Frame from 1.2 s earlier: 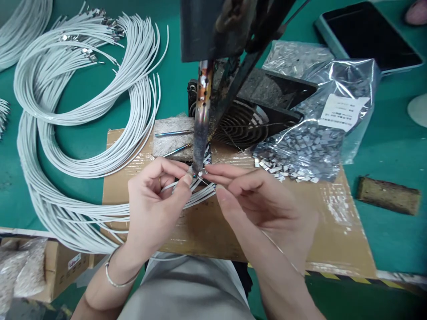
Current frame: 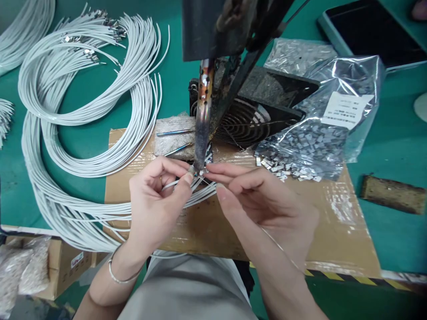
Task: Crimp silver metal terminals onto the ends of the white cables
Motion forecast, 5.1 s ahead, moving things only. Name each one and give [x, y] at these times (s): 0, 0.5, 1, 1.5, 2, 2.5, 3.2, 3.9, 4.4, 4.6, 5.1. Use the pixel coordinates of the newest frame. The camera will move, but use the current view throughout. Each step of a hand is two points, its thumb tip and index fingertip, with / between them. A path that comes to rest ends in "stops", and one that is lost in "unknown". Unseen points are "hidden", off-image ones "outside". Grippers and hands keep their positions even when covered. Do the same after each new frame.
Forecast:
right hand: [215, 187]/[224, 201] [214, 187]/[225, 202] [213, 187]/[223, 201] [213, 188]/[223, 200] [214, 187]/[222, 201] [213, 187]/[223, 199] [212, 188]/[221, 199] [213, 189]/[220, 198] [211, 189]/[218, 198] [212, 189]/[219, 198] [210, 189]/[217, 196]

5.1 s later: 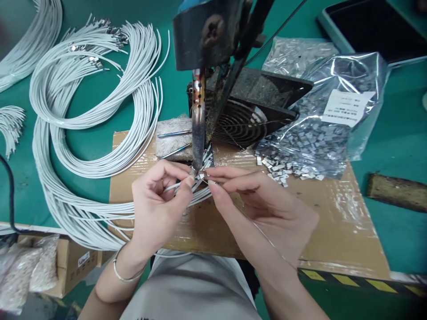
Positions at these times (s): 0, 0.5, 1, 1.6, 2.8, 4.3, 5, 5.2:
white cable with metal end: [171, 187] [170, 187] [171, 189] [206, 258] stops
thin solder wire: [263, 234] [259, 232] [259, 233] hidden [290, 253] [268, 259] [246, 252] [254, 248]
left hand: [195, 179]/[192, 185] [192, 177]/[192, 185] [192, 179]/[192, 185] [195, 244]/[209, 244] [206, 212]/[201, 218] [201, 216]/[190, 228] [199, 206]/[198, 212] [198, 205]/[198, 211]
right hand: [209, 188]/[216, 194] [210, 188]/[213, 194] [210, 188]/[213, 197] [382, 191]/[303, 194] [235, 207]/[229, 208] [206, 224]/[199, 228] [204, 217]/[195, 214] [206, 214]/[199, 213]

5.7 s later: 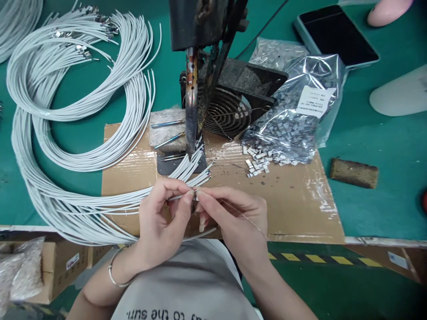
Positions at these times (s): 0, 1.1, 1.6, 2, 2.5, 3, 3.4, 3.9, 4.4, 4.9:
white cable with metal end: [175, 198] [176, 203] [175, 203] [174, 204] [173, 208] [175, 205] [177, 206] [171, 201] [175, 202] [177, 202]
thin solder wire: [246, 218] [265, 224] [280, 217] [259, 228] [262, 236] [263, 227] [269, 228] [267, 223] [262, 224] [265, 226]
small silver terminal: hidden [205, 204] [222, 200] [217, 203] [211, 207] [204, 211] [208, 212] [211, 196] [201, 199] [202, 202]
left hand: [192, 190]/[192, 197] [191, 197]/[191, 203] [191, 197]/[190, 205] [192, 197]/[187, 206] [195, 201]/[187, 211] [190, 200]/[190, 206] [193, 203]/[191, 208] [189, 192]/[189, 198] [192, 196]/[192, 202] [194, 199]/[194, 206]
right hand: [196, 196]/[195, 195] [205, 199]/[193, 192] [221, 192]/[214, 197] [202, 197]/[186, 196] [211, 205]/[185, 208] [203, 201]/[193, 205] [206, 203]/[200, 214] [212, 192]/[211, 194] [204, 193]/[203, 195] [204, 198]/[203, 196]

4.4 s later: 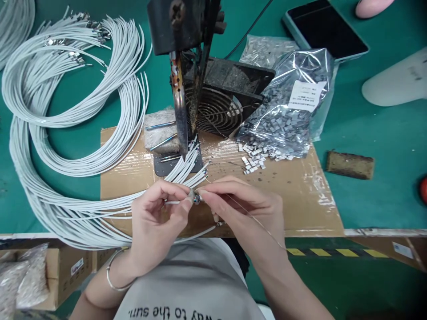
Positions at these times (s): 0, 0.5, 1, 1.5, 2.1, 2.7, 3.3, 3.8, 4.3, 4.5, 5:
white cable with metal end: [171, 203] [174, 203] [174, 200] [167, 187] [165, 177] [164, 175] [164, 170] stops
thin solder wire: [257, 221] [260, 223] [259, 231] [252, 223] [244, 207] [243, 203] [242, 198] stops
small silver terminal: [197, 199] [198, 201] [200, 198] [191, 179] [190, 166] [189, 163] [188, 160] stops
left hand: [189, 196]/[188, 202] [191, 199]/[190, 206] [192, 195]/[191, 201] [185, 183]/[184, 187] [182, 170]/[181, 174] [181, 167]/[181, 171] [181, 162]/[181, 165] stops
right hand: [200, 192]/[198, 195] [200, 197]/[198, 196] [208, 190]/[195, 189] [215, 186]/[218, 198] [204, 181]/[212, 189] [202, 178]/[209, 184] [201, 173]/[209, 179] [201, 175]/[208, 181] [202, 175]/[208, 181] [203, 170]/[207, 178] [202, 168]/[206, 178]

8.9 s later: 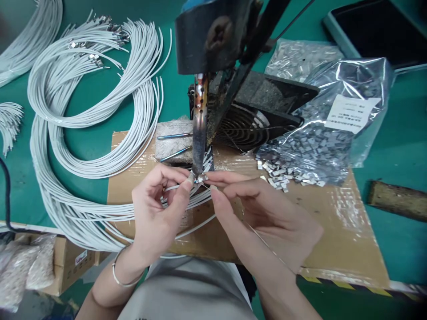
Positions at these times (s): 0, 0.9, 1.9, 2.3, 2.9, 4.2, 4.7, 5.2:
white cable with metal end: [171, 188] [172, 189] [173, 190] [173, 195] [173, 193] [172, 196] [202, 231] hidden
thin solder wire: [260, 236] [259, 236] [258, 241] [257, 243] [255, 238] [249, 231] hidden hidden
small silver terminal: [202, 179] [203, 180] [201, 181] [200, 184] [200, 180] [199, 187] [223, 215] hidden
brown rectangular block: [398, 200] [398, 200] [398, 200] [398, 200] [398, 200] [398, 200] [398, 200] [372, 225]
left hand: [191, 178]/[191, 187] [193, 178]/[193, 186] [192, 181]/[192, 188] [190, 189]/[193, 196] [189, 187]/[194, 194] [190, 186]/[191, 195] [186, 244]/[193, 245] [175, 264]/[184, 267]
right hand: [214, 190]/[216, 200] [213, 188]/[215, 199] [211, 193]/[214, 201] [209, 194]/[213, 202] [210, 190]/[212, 197] [255, 183]/[257, 183] unknown

